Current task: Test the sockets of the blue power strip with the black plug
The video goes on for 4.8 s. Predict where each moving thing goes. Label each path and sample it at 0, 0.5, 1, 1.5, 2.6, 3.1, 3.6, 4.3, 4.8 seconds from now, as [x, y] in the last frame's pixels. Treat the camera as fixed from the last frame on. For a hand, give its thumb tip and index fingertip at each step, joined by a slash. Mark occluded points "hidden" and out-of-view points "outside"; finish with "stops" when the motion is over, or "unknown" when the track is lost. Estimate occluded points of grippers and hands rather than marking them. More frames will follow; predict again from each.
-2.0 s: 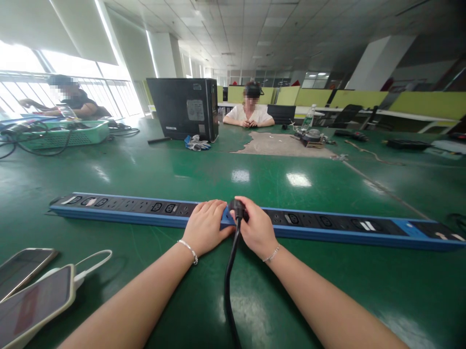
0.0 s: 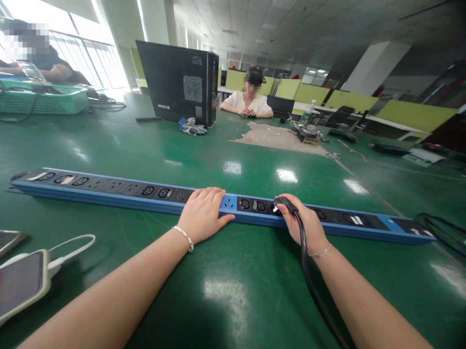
black power plug with cord: [282, 203] [279, 205] [279, 206] [280, 207] [276, 203] [275, 203] [278, 202] [306, 185] [333, 201]
left hand: [232, 216]/[227, 194] [233, 215]/[228, 194] [233, 215]/[227, 194] [233, 215]/[228, 194] [260, 215]/[252, 195] stops
right hand: [279, 205]/[278, 198] [274, 209]/[273, 199] [274, 211]/[275, 198] [274, 212]/[275, 199] [271, 207]/[271, 194] [271, 206]/[271, 195] [272, 205]/[273, 195] [297, 191]/[302, 180] [335, 201]/[331, 196]

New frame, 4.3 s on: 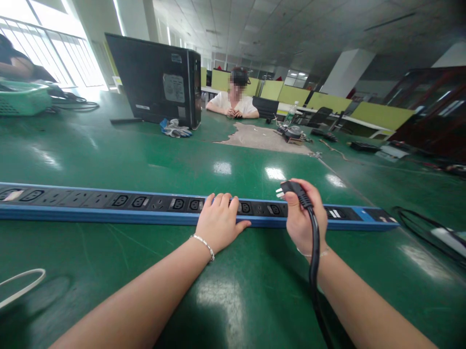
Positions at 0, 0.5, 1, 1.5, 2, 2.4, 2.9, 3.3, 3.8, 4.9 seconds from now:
black power plug with cord: [292, 189] [318, 202] [319, 206] [322, 210] [322, 211] [322, 211] [322, 210] [325, 207] [380, 213] [357, 210]
right hand: [283, 197]/[287, 184] [321, 203]/[316, 197] [320, 208]/[314, 202] [318, 214]/[314, 202] [317, 210]/[312, 202] [316, 211]/[313, 202] [318, 210]/[312, 202] [333, 206]/[323, 199] [386, 212]/[378, 211] [361, 210]/[359, 209]

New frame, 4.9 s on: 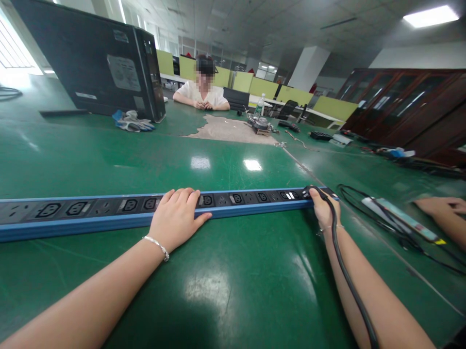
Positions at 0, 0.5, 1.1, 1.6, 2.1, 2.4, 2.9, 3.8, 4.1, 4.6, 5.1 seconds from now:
black power plug with cord: [309, 191] [309, 191] [312, 194] [311, 193] [311, 192] [311, 191] [327, 192] [318, 193] stops
right hand: [311, 190]/[311, 190] [307, 191]/[306, 188] [308, 193]/[307, 189] [309, 194]/[307, 189] [308, 194]/[307, 189] [317, 190]/[313, 187] [332, 192]/[329, 192] [318, 191]/[317, 192] [318, 192]/[316, 193] [316, 197]/[318, 192] [326, 199]/[324, 192]

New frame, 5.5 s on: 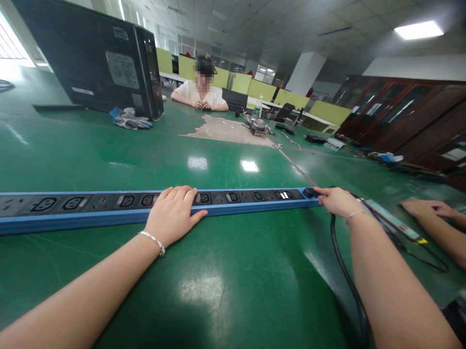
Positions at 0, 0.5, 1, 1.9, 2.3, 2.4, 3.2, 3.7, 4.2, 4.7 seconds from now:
black power plug with cord: [309, 192] [311, 192] [310, 192] [314, 192] [313, 189] [310, 189] [302, 192] [303, 194] [303, 193] [299, 193]
right hand: [320, 198]/[315, 192] [319, 200]/[315, 190] [318, 198]/[313, 190] [322, 196]/[321, 191] [325, 194]/[322, 188] [319, 194]/[316, 189] [309, 195]/[307, 188] [309, 198]/[309, 191] [309, 198]/[308, 191] [303, 190]/[304, 194]

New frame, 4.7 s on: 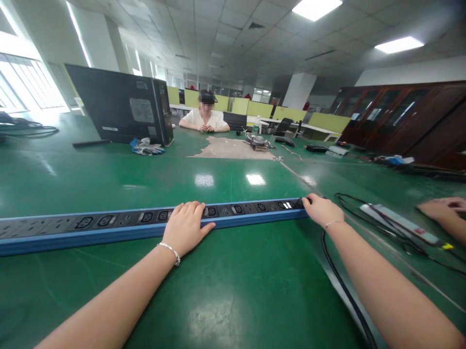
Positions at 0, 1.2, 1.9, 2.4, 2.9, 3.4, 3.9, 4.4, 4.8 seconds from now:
black power plug with cord: [301, 203] [302, 202] [301, 201] [303, 202] [323, 184] [276, 202] [275, 203] stops
right hand: [304, 199]/[306, 203] [304, 197]/[306, 205] [300, 196]/[303, 203] [300, 196]/[305, 204] [319, 181]/[318, 193] [276, 196]/[277, 201] [275, 195]/[278, 200] [273, 198]/[276, 202] [272, 199]/[274, 202]

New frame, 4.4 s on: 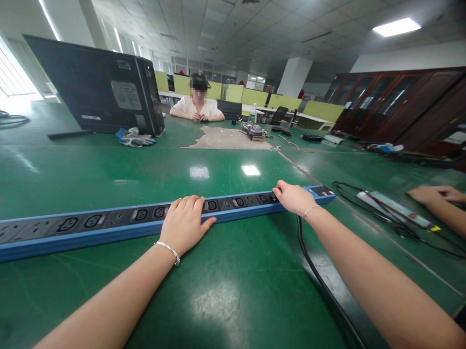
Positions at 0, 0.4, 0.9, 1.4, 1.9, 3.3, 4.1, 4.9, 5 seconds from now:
black power plug with cord: [276, 195] [275, 196] [277, 197] [274, 196] [278, 198] [278, 190] [222, 193] stops
left hand: [213, 218]/[205, 201] [213, 218]/[204, 201] [212, 217]/[205, 200] [267, 205]/[266, 193] [278, 202]/[280, 191] [277, 188]/[278, 180] [228, 195]/[226, 188] [229, 198]/[226, 191] [229, 198]/[227, 191]
right hand: [275, 189]/[277, 193] [274, 190]/[275, 193] [289, 191]/[282, 196] [283, 194]/[275, 190] stops

